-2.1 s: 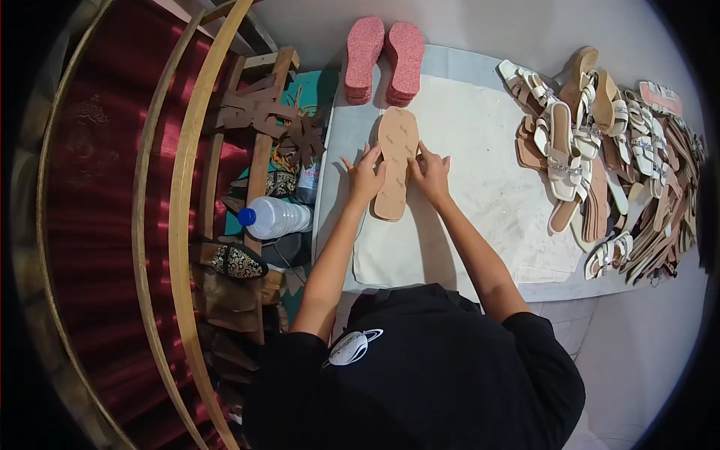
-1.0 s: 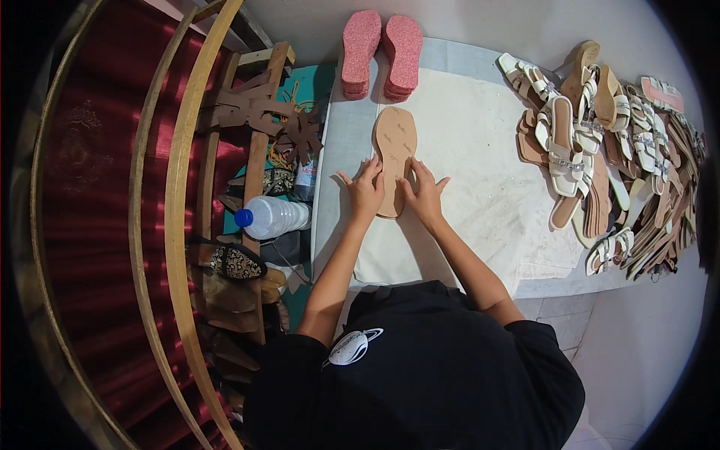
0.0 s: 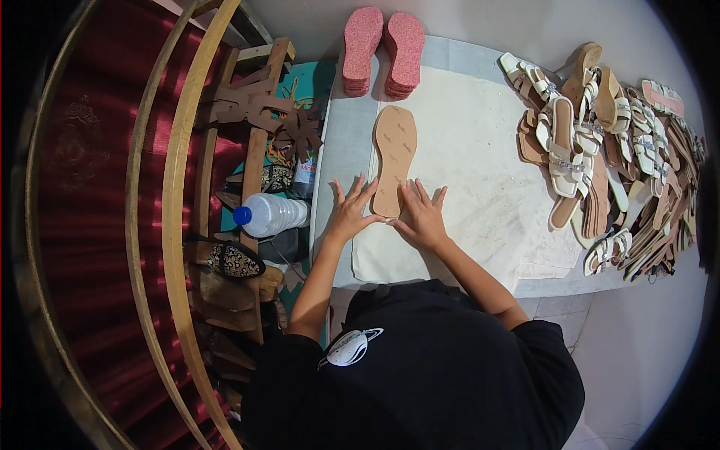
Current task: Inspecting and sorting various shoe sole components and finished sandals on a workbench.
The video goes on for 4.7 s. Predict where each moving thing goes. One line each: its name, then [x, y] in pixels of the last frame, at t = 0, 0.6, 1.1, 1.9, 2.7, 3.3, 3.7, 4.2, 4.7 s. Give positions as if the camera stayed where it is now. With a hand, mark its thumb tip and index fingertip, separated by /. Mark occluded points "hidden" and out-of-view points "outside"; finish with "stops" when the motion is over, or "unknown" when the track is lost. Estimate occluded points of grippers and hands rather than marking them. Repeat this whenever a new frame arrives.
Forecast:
tan printed insole: [601, 189] [601, 189] [601, 189] [601, 189] [599, 190] [595, 228] [571, 213] [518, 230] [428, 195]
left hand: [383, 222]/[376, 181] [384, 220]/[382, 189] [413, 216]/[404, 183] [550, 243]/[563, 226] [576, 229]/[596, 211] [596, 223]/[586, 192] [570, 217]/[557, 186] [512, 231]/[505, 205] [417, 197]/[412, 187]
right hand: [391, 227]/[402, 186] [394, 220]/[401, 187] [409, 219]/[416, 188] [550, 244]/[560, 230] [589, 224]/[599, 214] [570, 268]/[590, 254] [573, 254]/[582, 233] [532, 229]/[522, 205] [447, 206]/[462, 177]

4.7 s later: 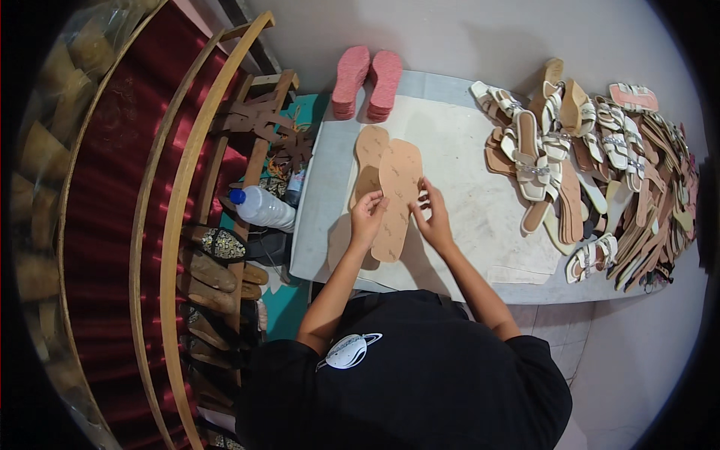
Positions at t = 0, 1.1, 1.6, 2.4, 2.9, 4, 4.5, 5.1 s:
tan printed insole: [397, 198] [375, 171] stops
left hand: [386, 199]/[384, 192] [379, 224]/[351, 200] [378, 222]/[353, 201] [374, 222]/[352, 199] [353, 179]/[337, 156] [362, 167]/[354, 150] [362, 166]/[355, 150] [408, 188]/[407, 171]
right hand: [412, 205]/[424, 179] [384, 180]/[391, 162] [381, 181]/[390, 161] [377, 194]/[382, 177] [387, 171]/[398, 150] [383, 169]/[394, 153] [382, 170]/[393, 151] [420, 196]/[422, 178]

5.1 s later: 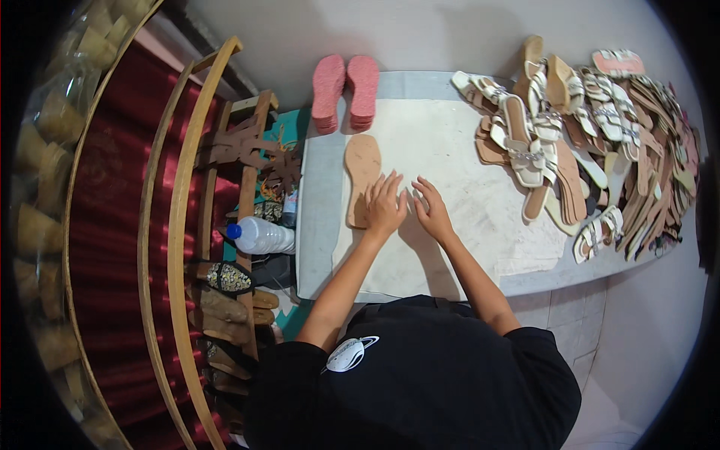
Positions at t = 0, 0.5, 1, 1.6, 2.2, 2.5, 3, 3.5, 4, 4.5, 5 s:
tan printed insole: [573, 178] [573, 178] [573, 178] [574, 186] [520, 197] [496, 205] [456, 235] [394, 222] [372, 179] stops
left hand: [403, 194]/[400, 177] [523, 227]/[530, 211] [556, 219]/[572, 194] [570, 205]/[559, 179] [520, 218]/[503, 194] [491, 228]/[480, 204] [441, 252]/[440, 226] [382, 244]/[381, 224] [363, 209]/[355, 192] [382, 231]/[340, 213] [379, 229]/[349, 214]
right hand: [416, 201]/[416, 181] [533, 230]/[535, 218] [569, 214]/[579, 200] [573, 228]/[589, 213] [549, 237]/[551, 211] [507, 277]/[492, 259] [473, 192]/[463, 165] [418, 175]/[424, 151] [386, 185]/[393, 158] [378, 175]/[385, 152] [378, 181]/[384, 156]

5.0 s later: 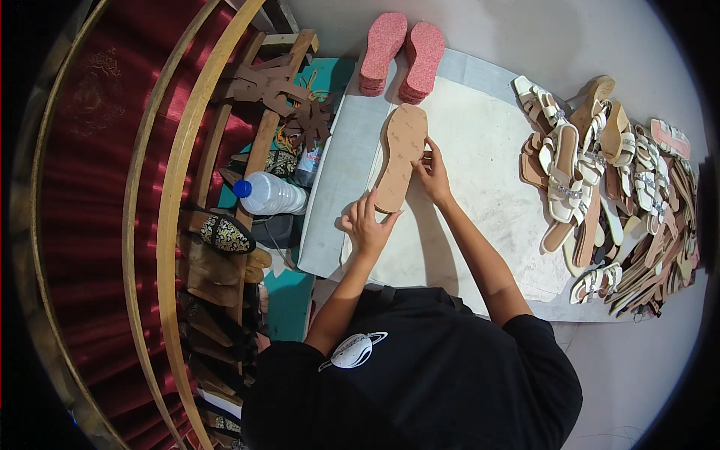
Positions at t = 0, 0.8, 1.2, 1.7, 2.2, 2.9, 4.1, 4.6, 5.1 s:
tan printed insole: [591, 223] [591, 223] [591, 223] [591, 223] [591, 223] [604, 245] [500, 216] [445, 213] [408, 187]
left hand: [400, 215]/[373, 191] [400, 215]/[379, 193] [429, 214]/[415, 188] [525, 258]/[534, 241] [564, 262]/[586, 244] [571, 262]/[582, 237] [486, 237]/[486, 210] [427, 240]/[431, 213] [391, 212]/[394, 189]
right hand: [412, 163]/[425, 139] [410, 162]/[424, 138] [437, 184]/[445, 163] [537, 248]/[540, 238] [575, 251]/[589, 242] [577, 276]/[598, 261] [519, 252]/[521, 223] [457, 250]/[439, 232] [455, 142]/[461, 120]

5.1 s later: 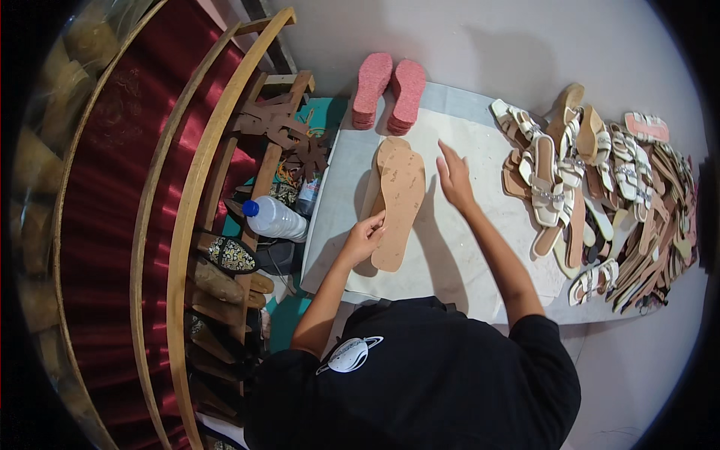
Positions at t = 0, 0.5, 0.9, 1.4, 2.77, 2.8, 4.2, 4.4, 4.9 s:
tan printed insole: [398, 207] [395, 189] [395, 178] stops
tan printed insole: [577, 224] [577, 224] [577, 224] [577, 224] [577, 224] [577, 224] [577, 224] [576, 222] [591, 237]
left hand: [384, 232]/[386, 212] [389, 220]/[373, 198] [398, 238]/[363, 206] unknown
right hand: [437, 162]/[441, 143] [410, 189]/[417, 170] [408, 177]/[416, 161] [403, 179]/[413, 160] [420, 216]/[422, 195] [424, 221]/[426, 200] [559, 259]/[576, 244] [558, 259]/[575, 244] [570, 272]/[585, 261]

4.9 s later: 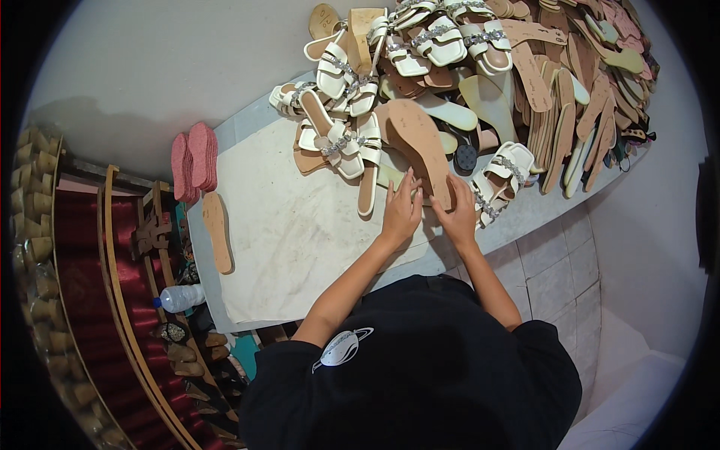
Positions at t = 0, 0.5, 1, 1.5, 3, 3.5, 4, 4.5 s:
tan printed insole: [424, 150] [367, 165] [317, 207] [255, 250] [224, 225] [218, 229] stops
left hand: [419, 194]/[410, 169] [376, 196]/[384, 189] [322, 237]/[333, 229] [261, 276]/[265, 267] [252, 263]/[224, 256] stops
right hand: [433, 202]/[450, 176] [399, 241]/[391, 218] [347, 258]/[323, 240] [260, 204]/[248, 185] [235, 210]/[235, 195] stops

